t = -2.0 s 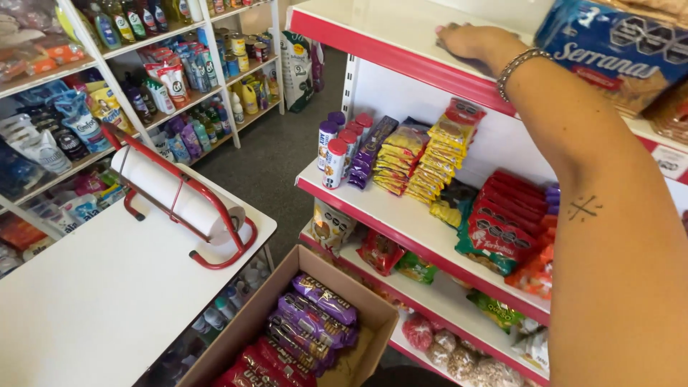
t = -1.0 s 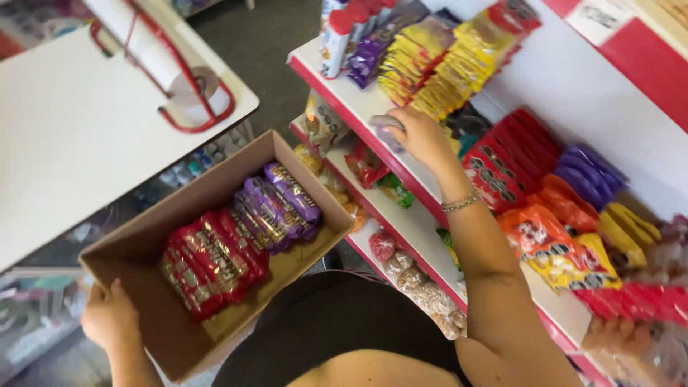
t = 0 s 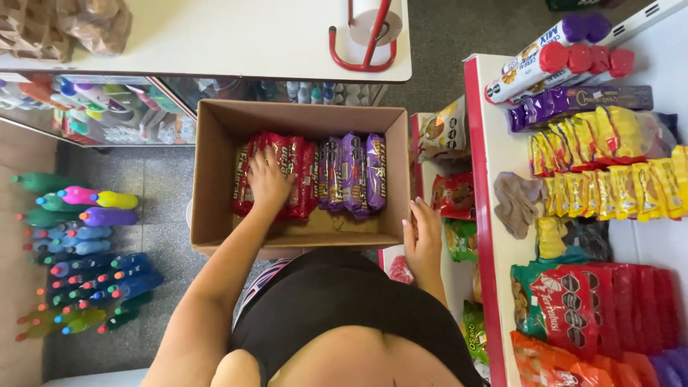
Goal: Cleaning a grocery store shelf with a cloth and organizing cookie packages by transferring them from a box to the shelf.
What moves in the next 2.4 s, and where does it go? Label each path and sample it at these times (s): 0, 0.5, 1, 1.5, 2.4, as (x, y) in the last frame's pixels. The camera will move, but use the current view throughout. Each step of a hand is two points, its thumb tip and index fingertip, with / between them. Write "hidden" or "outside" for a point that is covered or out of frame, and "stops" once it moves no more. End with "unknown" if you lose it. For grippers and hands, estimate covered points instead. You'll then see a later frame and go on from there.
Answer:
purple Frutigran cookie pack: (353, 173) (353, 168) (357, 183) (352, 202) (345, 193)
left hand: (295, 179)/(268, 150) (362, 195)/(368, 195) (332, 157)/(341, 124) (281, 163)/(301, 158) (254, 170)/(265, 197)
right hand: (405, 220)/(411, 202) (414, 227)/(417, 213) (351, 236)/(371, 188) (423, 196)/(360, 184) (442, 179)/(413, 195)

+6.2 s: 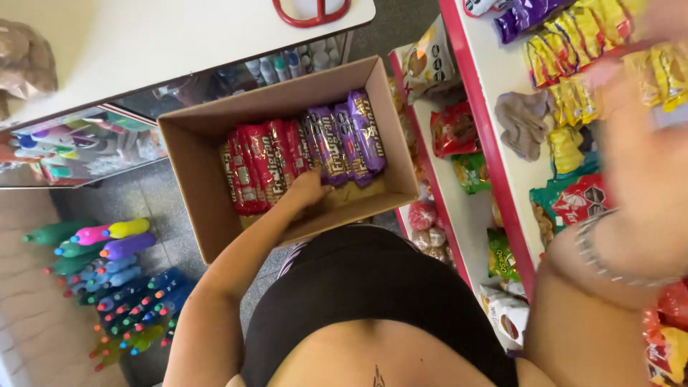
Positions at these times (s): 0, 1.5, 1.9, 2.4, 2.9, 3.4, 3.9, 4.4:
purple Frutigran cookie pack: (327, 145) (327, 145) (327, 145) (327, 145) (338, 143) (360, 187) (344, 188) (350, 187)
left hand: (328, 190)/(320, 175) (265, 172)/(259, 165) (255, 163)/(237, 149) (323, 163)/(312, 149) (354, 154)/(340, 154) (330, 216)/(332, 181) (273, 188)/(282, 167) (266, 178)/(265, 173)

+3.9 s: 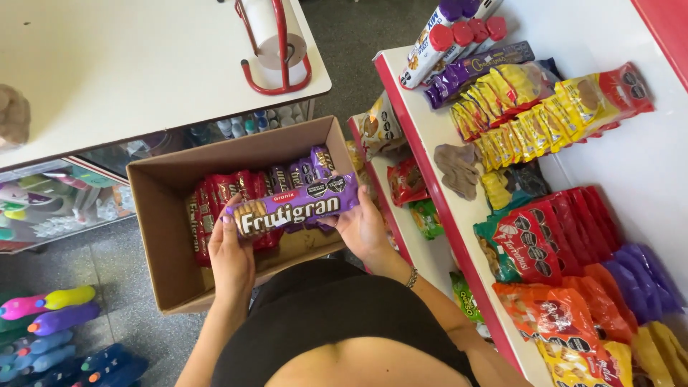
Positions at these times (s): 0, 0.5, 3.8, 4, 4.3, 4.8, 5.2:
purple Frutigran cookie pack: (324, 163) (324, 163) (324, 163) (324, 163) (328, 174) (328, 178) (316, 188)
left hand: (228, 215)/(237, 197) (221, 201)/(220, 201) (281, 248)/(279, 238) (268, 255)/(265, 239) (268, 253)/(263, 236) (286, 250)/(287, 237) (308, 232)/(309, 225)
right hand: (368, 183)/(338, 173) (373, 189)/(359, 188) unknown

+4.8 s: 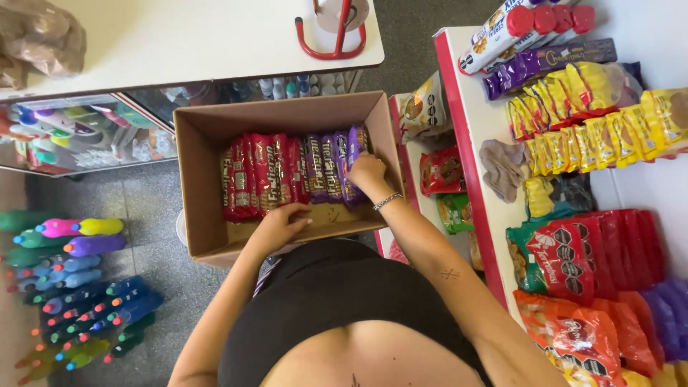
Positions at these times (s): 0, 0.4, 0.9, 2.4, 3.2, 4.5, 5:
purple Frutigran cookie pack: (358, 158) (345, 167) (312, 164) (332, 184) (361, 202) hidden hidden
left hand: (310, 223)/(312, 211) (333, 210)/(334, 203) (303, 172)/(293, 160) (248, 172)/(259, 190) (258, 177)/(282, 176) (318, 205)/(323, 184) (311, 198)/(315, 182)
right hand: (350, 169)/(363, 165) (327, 169)/(356, 161) (331, 190)/(349, 142) (426, 169)/(402, 173) (452, 177)/(440, 190) unknown

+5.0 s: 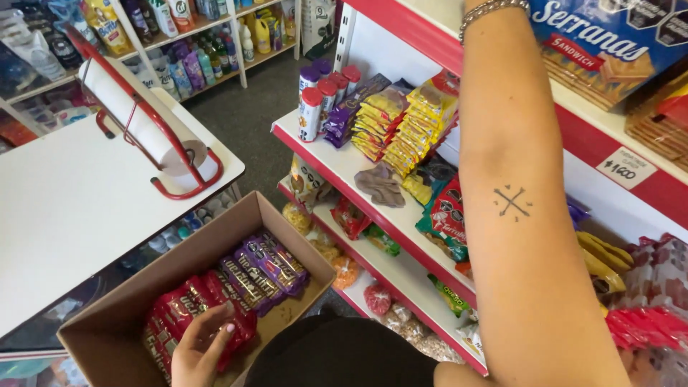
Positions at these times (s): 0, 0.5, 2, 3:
purple Frutigran cookie pack: (271, 264) (271, 264) (244, 299) (290, 283)
left hand: (232, 326)/(229, 309) (224, 326)/(217, 323) (165, 353)/(157, 323) (200, 335)/(210, 353)

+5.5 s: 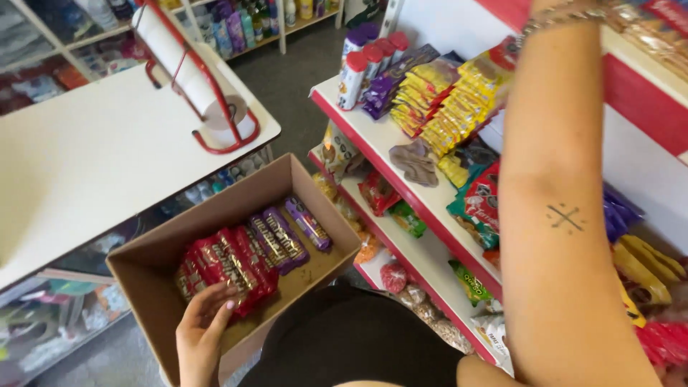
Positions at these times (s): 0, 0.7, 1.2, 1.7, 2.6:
purple Frutigran cookie pack: (285, 235) (278, 235) (295, 223) (279, 249) (269, 248)
left hand: (232, 302)/(226, 286) (303, 265)/(304, 262) (296, 244)/(300, 218) (224, 261)/(214, 238) (187, 281)/(194, 278)

